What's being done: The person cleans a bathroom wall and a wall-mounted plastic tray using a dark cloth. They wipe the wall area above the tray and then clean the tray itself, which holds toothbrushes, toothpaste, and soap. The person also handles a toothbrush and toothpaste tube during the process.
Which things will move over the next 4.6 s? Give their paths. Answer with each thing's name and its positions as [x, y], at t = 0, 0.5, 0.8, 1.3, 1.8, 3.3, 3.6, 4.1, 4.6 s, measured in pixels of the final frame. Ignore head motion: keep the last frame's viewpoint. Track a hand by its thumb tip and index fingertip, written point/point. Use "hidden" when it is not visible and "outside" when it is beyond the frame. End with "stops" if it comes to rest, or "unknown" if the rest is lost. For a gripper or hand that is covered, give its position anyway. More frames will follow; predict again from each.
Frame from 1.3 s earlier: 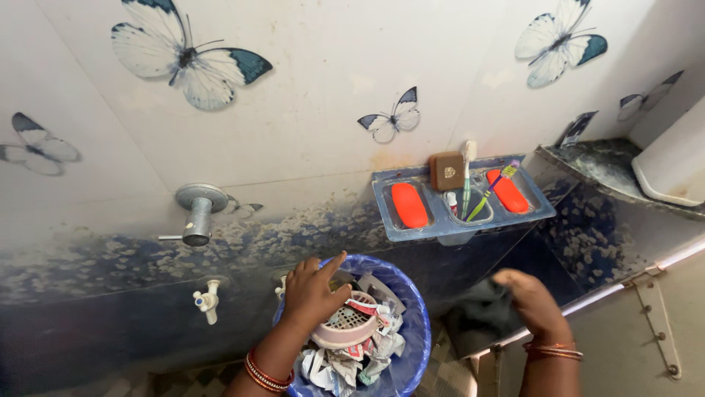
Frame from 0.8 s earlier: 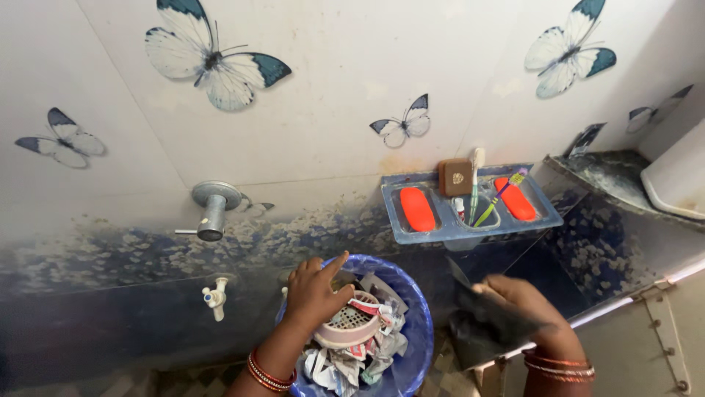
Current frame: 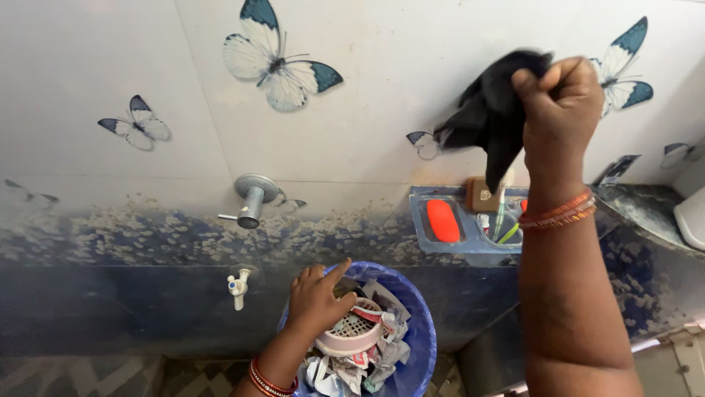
dark cloth: [492, 108] [510, 75] [514, 71] [399, 127] [420, 147] [508, 64] [434, 113] [569, 75] [490, 105]
right hand: [523, 75]/[544, 81] [504, 96]/[532, 50] [501, 101]/[539, 51] [412, 135]/[406, 124] [441, 104]/[433, 97] [453, 83]/[502, 34] [392, 135]/[402, 112] [537, 84]/[582, 43] [445, 125]/[458, 80]

